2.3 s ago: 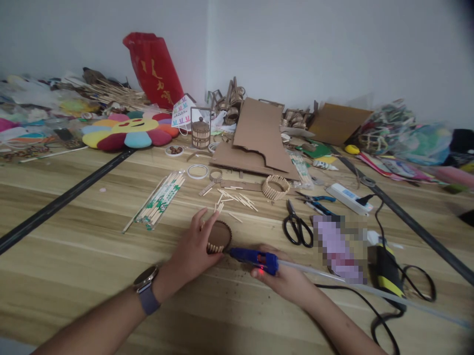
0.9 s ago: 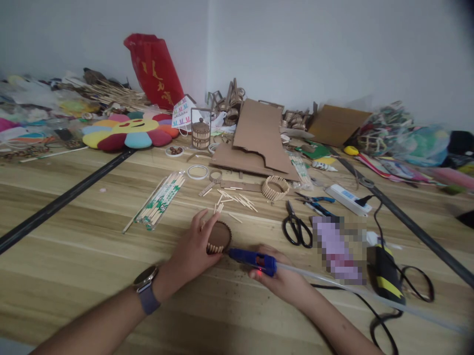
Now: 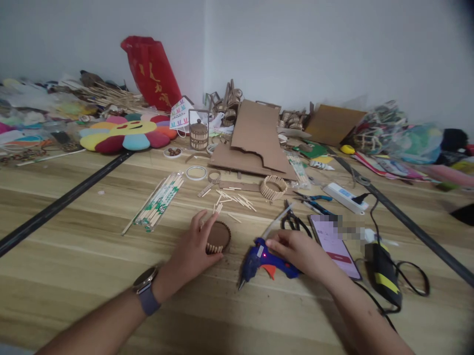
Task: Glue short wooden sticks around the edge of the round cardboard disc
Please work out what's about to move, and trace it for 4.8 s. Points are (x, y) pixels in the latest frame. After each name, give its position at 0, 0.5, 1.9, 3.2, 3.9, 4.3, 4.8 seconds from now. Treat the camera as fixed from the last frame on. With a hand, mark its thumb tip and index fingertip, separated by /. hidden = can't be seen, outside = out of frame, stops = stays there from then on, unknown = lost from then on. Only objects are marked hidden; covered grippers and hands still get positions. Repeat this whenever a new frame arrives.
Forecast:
blue hot glue gun: (261, 257) (246, 274) stops
right hand: (265, 241)/(277, 254) (238, 214)/(232, 212) (228, 250)/(225, 253) (224, 250)/(223, 250) (224, 252)/(222, 250) (225, 252)/(221, 250) (247, 243)/(249, 248)

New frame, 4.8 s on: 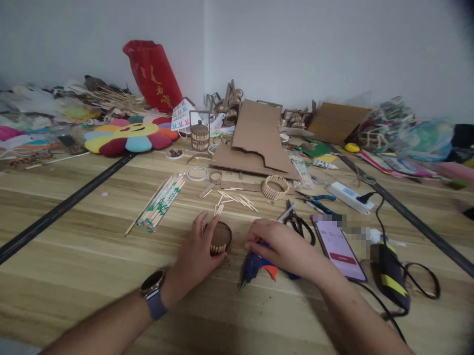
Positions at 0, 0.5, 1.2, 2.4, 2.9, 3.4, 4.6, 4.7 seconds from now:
blue hot glue gun: (255, 263) (261, 258) (280, 229) (259, 252) stops
right hand: (248, 244)/(250, 249) (283, 270)/(269, 258) (285, 247)/(280, 231) (251, 259)/(254, 258) (250, 260)/(252, 258) stops

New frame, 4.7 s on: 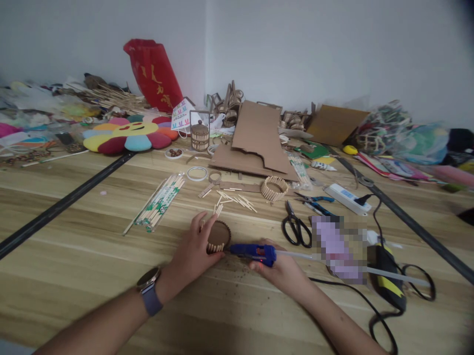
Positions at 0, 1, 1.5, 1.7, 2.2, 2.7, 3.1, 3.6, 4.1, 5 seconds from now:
blue hot glue gun: (256, 253) (262, 265) stops
short wooden stick: hidden hidden hidden hidden (253, 212) (234, 238) (230, 247) (229, 249) hidden hidden
right hand: (246, 262)/(250, 259) (268, 230)/(271, 237) (258, 208)/(251, 202) (260, 212)/(254, 205) (258, 217)/(254, 219) (238, 241)/(228, 241) (236, 248)/(226, 247) (231, 249)/(226, 251) (229, 248)/(226, 250) (228, 248)/(226, 246)

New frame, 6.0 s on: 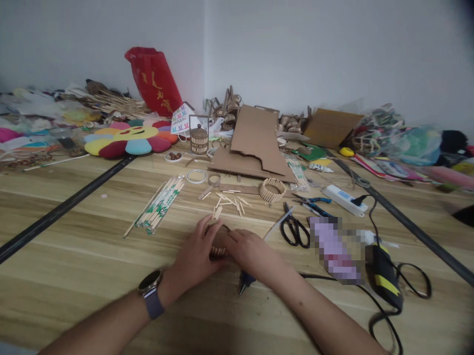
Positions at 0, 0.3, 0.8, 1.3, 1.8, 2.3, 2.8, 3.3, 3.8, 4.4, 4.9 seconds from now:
blue hot glue gun: (247, 279) (247, 279) (247, 279) (259, 262) (255, 266) (257, 266) (256, 265) (277, 252) (268, 256) (258, 252) (257, 254)
left hand: (219, 257)/(223, 221) (220, 252)/(219, 219) (219, 253)/(217, 216) (216, 247)/(216, 215) stops
right hand: (230, 252)/(225, 247) (228, 251)/(223, 248) (265, 259)/(274, 263) (271, 273)/(272, 270) (275, 286)/(274, 275) (277, 280)/(278, 278) (280, 282)/(270, 273) (281, 271)/(271, 258) (258, 268)/(256, 271) (250, 263)/(249, 259) (249, 263)/(251, 264)

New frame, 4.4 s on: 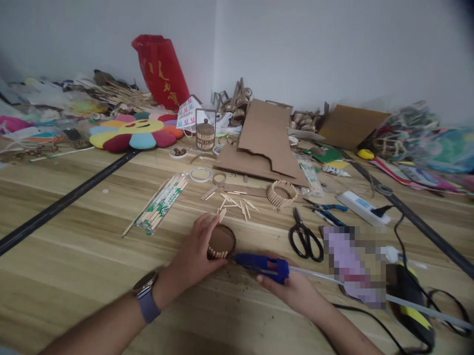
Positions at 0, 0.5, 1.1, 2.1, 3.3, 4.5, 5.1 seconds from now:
blue hot glue gun: (265, 266) (264, 268) (263, 269) (264, 270) (281, 264) (265, 269) (265, 269)
right hand: (255, 275)/(253, 268) (253, 275)/(255, 274) (251, 275)/(259, 278) (252, 274)/(259, 276) (269, 268)/(271, 281) unknown

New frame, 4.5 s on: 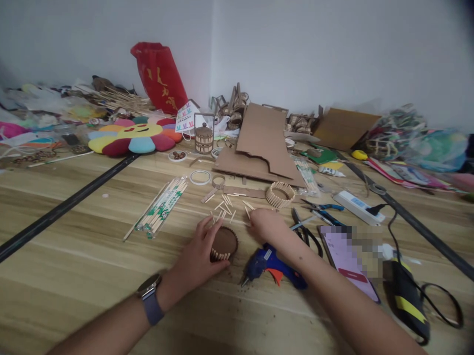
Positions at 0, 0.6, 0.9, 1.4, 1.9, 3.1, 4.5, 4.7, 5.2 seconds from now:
blue hot glue gun: (267, 262) (267, 262) (267, 262) (267, 262) (267, 262) (267, 262) (266, 261) (267, 261) (273, 251)
short wooden stick: hidden (248, 220) (236, 250) (232, 257) (231, 255) hidden hidden hidden hidden

